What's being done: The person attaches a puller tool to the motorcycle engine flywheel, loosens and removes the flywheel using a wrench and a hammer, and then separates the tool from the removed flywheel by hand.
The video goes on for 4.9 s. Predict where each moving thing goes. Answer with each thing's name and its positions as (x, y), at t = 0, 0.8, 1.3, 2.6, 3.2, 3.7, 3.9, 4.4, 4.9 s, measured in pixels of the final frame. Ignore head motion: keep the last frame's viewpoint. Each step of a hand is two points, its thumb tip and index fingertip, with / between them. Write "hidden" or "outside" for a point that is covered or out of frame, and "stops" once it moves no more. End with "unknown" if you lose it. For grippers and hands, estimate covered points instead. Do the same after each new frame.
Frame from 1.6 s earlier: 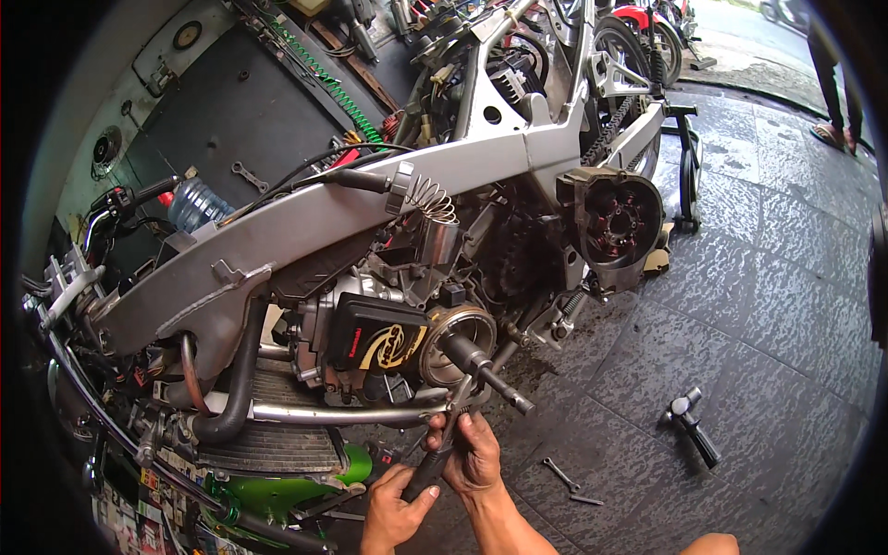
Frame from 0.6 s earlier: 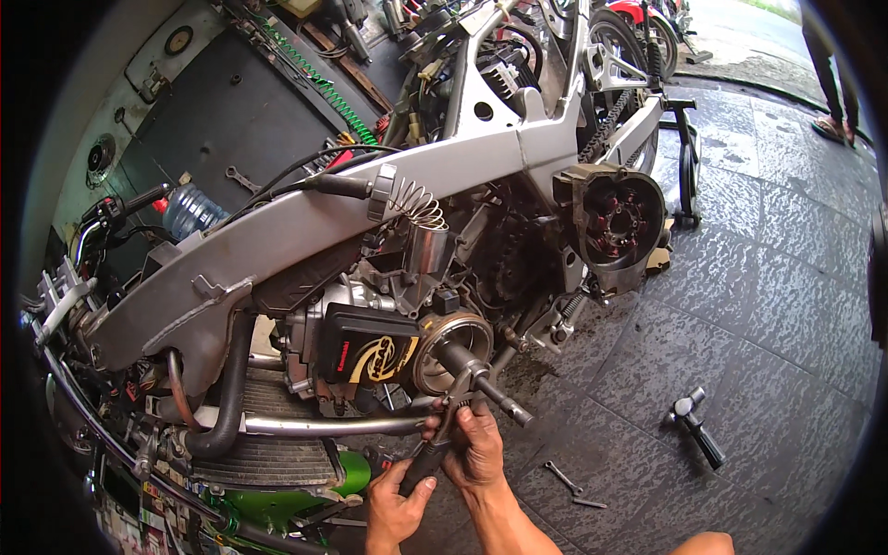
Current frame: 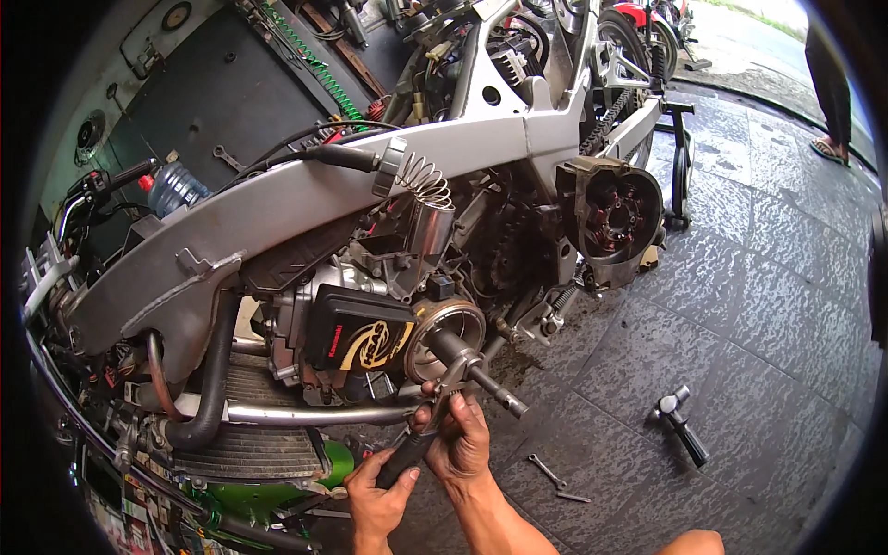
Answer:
adjustable wrench with black handle: (431, 425) (442, 421) (460, 430) (485, 411) (501, 402) hidden hidden hidden (557, 347)
short steel rod: (574, 498) (574, 498) hidden (527, 386) hidden hidden hidden hidden (530, 384)
left hand: (415, 471)/(399, 455) (427, 478)/(416, 470) (441, 477)/(429, 465) (482, 452)/(470, 449) (511, 437)/(498, 443) (521, 422)/(520, 419) (520, 402)/(526, 383) (552, 371)/(556, 361) (591, 326)/(592, 327)
right hand: (464, 392)/(446, 383) (461, 387)/(445, 383) (587, 496)/(589, 488) (556, 369)/(553, 364) (508, 410)/(539, 395) (495, 396)/(519, 401) (491, 400)/(513, 390) (503, 411)/(509, 374) (681, 455)/(699, 434)

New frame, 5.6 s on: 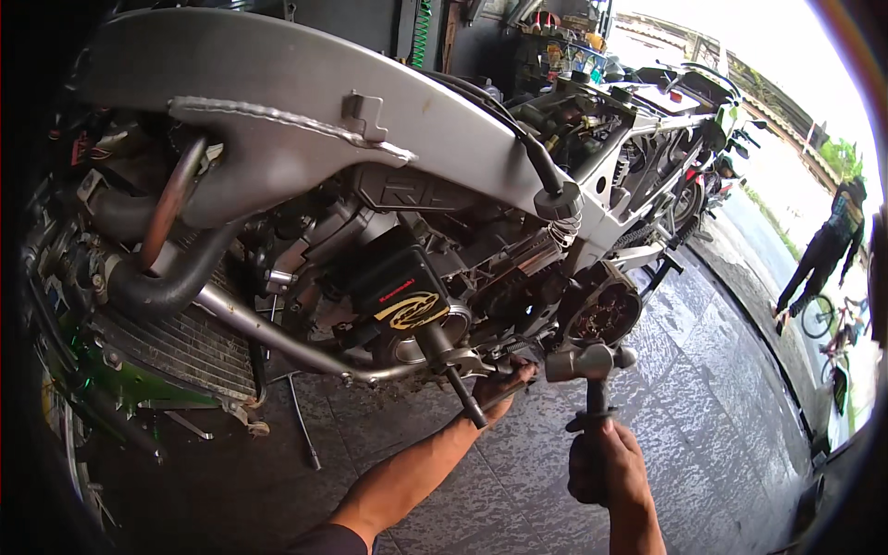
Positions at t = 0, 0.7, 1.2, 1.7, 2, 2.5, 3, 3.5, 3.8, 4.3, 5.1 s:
adjustable wrench with black handle: (497, 369) (473, 372) (474, 366) (509, 362) (488, 366) (501, 365) (467, 382) (426, 408) (417, 407) (404, 403) (379, 403)
short steel rod: (505, 395) (505, 395) (505, 395) (505, 395) (505, 395) (505, 395) (476, 419) (477, 428) (477, 431) (507, 411) (492, 403)
ball-peen hammer with black handle: (595, 405) (545, 423) (565, 409) (708, 435) (715, 400) (565, 478) (519, 553) stops
left hand: (528, 370)/(526, 367) (520, 368)/(518, 364) (522, 359)/(522, 351) (550, 354)/(548, 352) (530, 358)/(527, 352) (538, 364)/(536, 361) (494, 392)/(494, 398) (437, 438)/(427, 447) (418, 443)/(404, 443) (389, 441)/(370, 429) (351, 443)/(337, 405)
right hand: (596, 427)/(576, 430) (540, 453)/(544, 446) (558, 440)/(548, 443) (682, 456)/(674, 468) (640, 427)/(621, 436) (554, 489)/(554, 489) (483, 429)/(502, 395) (447, 428)/(447, 426) (471, 445)/(470, 446) (531, 421)/(521, 406) (511, 404)/(501, 395)

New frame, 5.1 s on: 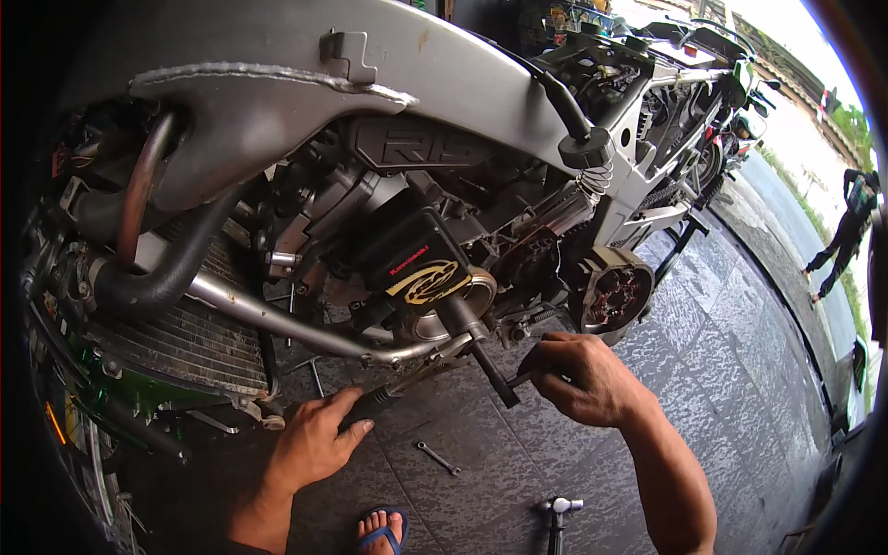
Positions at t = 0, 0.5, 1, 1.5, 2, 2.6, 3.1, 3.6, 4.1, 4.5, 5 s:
adjustable wrench with black handle: (402, 384) (396, 387) (403, 394) (391, 391) (396, 394) (419, 381) (420, 381) (418, 383) (420, 385) (422, 388) (390, 446)
short steel rod: (522, 379) (509, 380) (521, 376) (521, 376) (521, 376) (521, 376) (501, 390) (481, 404) (496, 391) (504, 396) hidden
ball-peen hammer with black handle: (556, 527) (556, 527) (556, 527) (563, 523) (595, 490) (571, 415) (554, 469) (539, 483) (526, 495) stops
left hand: (375, 428)/(359, 389) (374, 431)/(355, 393) (380, 435)/(368, 403) (376, 424)/(360, 393) (386, 428)/(360, 412) (401, 419)/(382, 403) (407, 413)/(386, 395) (405, 414)/(387, 396) (408, 415)/(387, 399) (410, 419)/(390, 402) (386, 470)/(374, 472)
right hand: (542, 378)/(531, 369) (526, 376)/(528, 374) (570, 453)/(587, 436) (553, 525)/(561, 522) (623, 464)/(630, 446) (568, 420)/(590, 419) (550, 486)/(569, 481) (485, 391)/(448, 400) (503, 404)/(517, 370) (534, 352)/(509, 398) (478, 375)/(507, 372)

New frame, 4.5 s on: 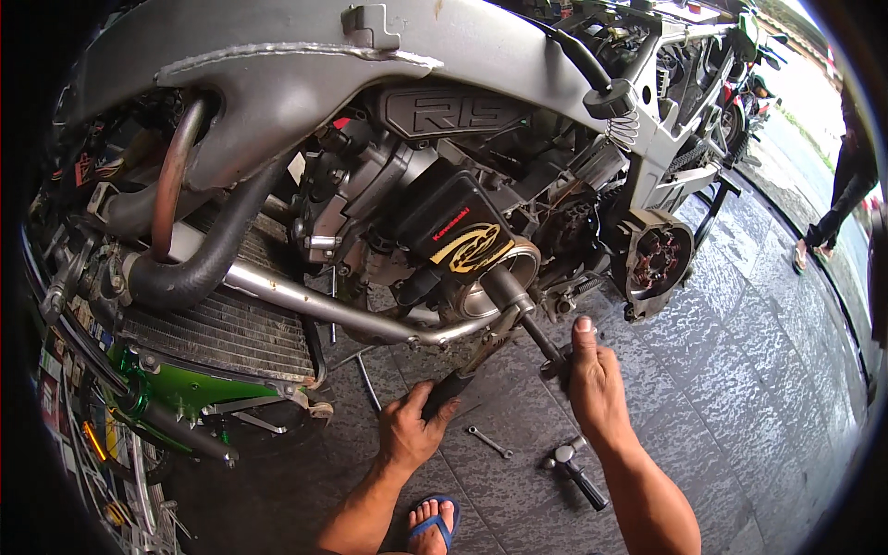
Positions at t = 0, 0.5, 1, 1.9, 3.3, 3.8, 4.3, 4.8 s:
adjustable wrench with black handle: (470, 368) (439, 433) (413, 449) stops
steel flywheel puller: (526, 318) (530, 313) (531, 308) (561, 487) hidden hidden (588, 427) (582, 419)
short steel rod: (554, 369) hidden hidden (569, 445) (600, 419) (598, 421) stops
round metal flywheel: (494, 280) (494, 280) (504, 278) (541, 475) (562, 407) (558, 417) (563, 408) (560, 401)
left hand: (459, 401)/(438, 387) (435, 458)/(423, 461) (417, 468)/(397, 457) (528, 450)/(551, 447) (568, 425)/(558, 402) (512, 359)/(507, 355) (474, 295)/(476, 296) (477, 272)/(471, 271)
right hand: (581, 321)/(559, 371) (527, 349)/(555, 344) (504, 308)/(532, 322) (544, 497)/(572, 486) (561, 426)/(568, 405) (564, 434)/(571, 409) (586, 431)/(598, 403) (602, 394)/(605, 371)

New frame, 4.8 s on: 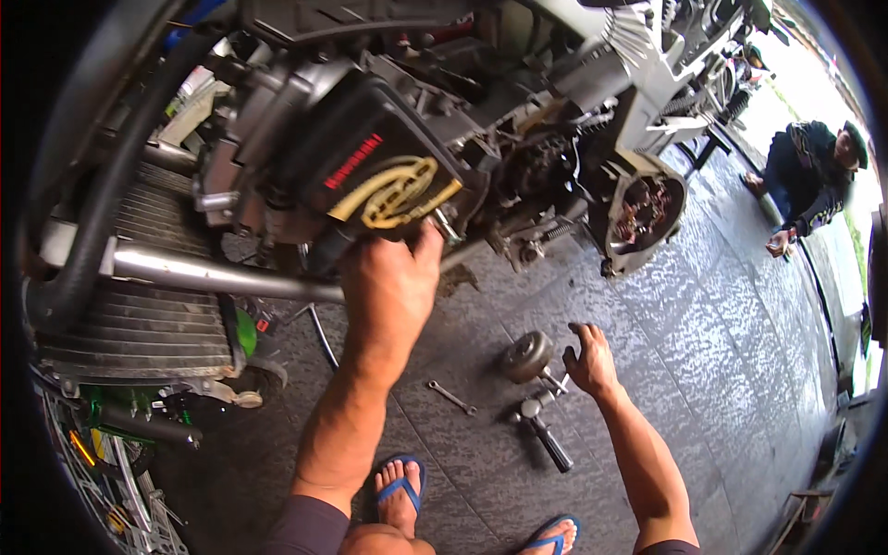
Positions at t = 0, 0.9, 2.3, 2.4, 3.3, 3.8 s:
steel flywheel puller: (549, 377) (556, 381) (547, 379) (546, 382) (528, 405) (541, 409)
round metal flywheel: (526, 357) (524, 360) (521, 360) (523, 362) (505, 394) (524, 391)
left hand: (425, 222)/(418, 220) (414, 219)/(411, 209) (425, 219)/(410, 210) (430, 233)/(410, 221) (521, 390)/(522, 375) (535, 402)/(528, 371)
right hand: (571, 351)/(575, 326) (553, 393)/(556, 378) (534, 385)/(546, 361) (528, 383)/(540, 361) (513, 408)/(523, 407) (532, 408)/(531, 406)

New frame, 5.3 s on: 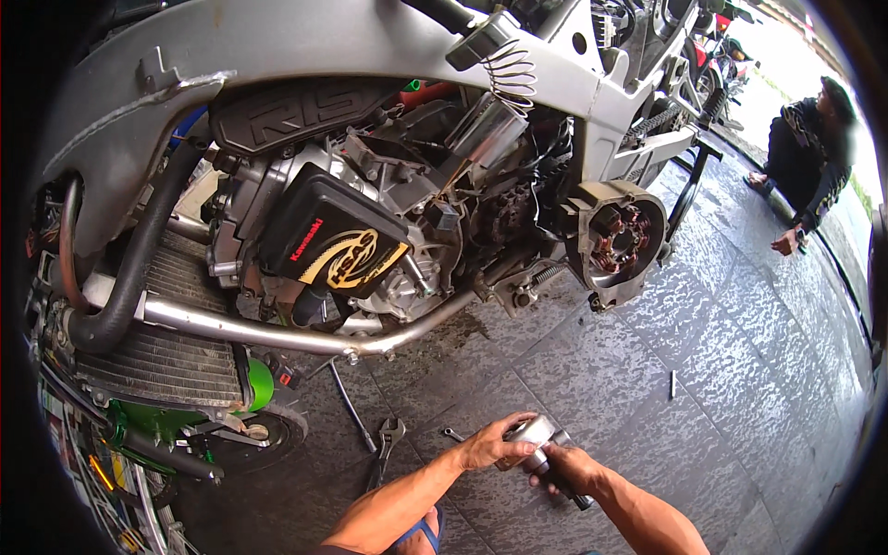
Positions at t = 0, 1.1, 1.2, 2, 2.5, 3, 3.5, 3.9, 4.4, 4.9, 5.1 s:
steel flywheel puller: (544, 465) (552, 458) (551, 458) (557, 457) (578, 444) (578, 444) (578, 444) (587, 446) (582, 466) (461, 447) (405, 412)
short steel rod: (673, 384) (673, 384) (673, 384) (673, 384) (673, 384) (676, 382) (599, 420) hidden hidden hidden hidden
ball-peen hammer with black handle: (572, 491) (572, 491) (572, 491) (572, 491) (572, 491) (572, 491) (572, 491) (572, 491) (512, 465) (417, 434) (380, 399)
round metal flywheel: (529, 440) (535, 437) (534, 437) (521, 420) (523, 411) (526, 405) (551, 383) stops
small steel spanner: (457, 437) (457, 437) (457, 437) (457, 437) (457, 437) (457, 437) (457, 437) (457, 437) (453, 441) (386, 427) (351, 399)
left hand: (531, 447)/(537, 413) (538, 443)/(542, 413) (538, 443)/(541, 416) (518, 413)/(533, 405) (499, 392)/(519, 393) (508, 394)/(523, 392) (535, 378)/(546, 378) (528, 389)/(528, 390) (480, 457)/(486, 439) (400, 419)/(396, 419) (369, 408)/(366, 412)
right hand: (542, 447)/(531, 466) (545, 448)/(537, 459) (544, 447)/(537, 461) (545, 464)/(555, 457) (598, 422)/(608, 420) (671, 395)/(677, 391) (583, 436)/(598, 434) (577, 455)/(592, 440) (566, 482)/(590, 458) (456, 461)/(472, 441) (411, 422)/(423, 405)

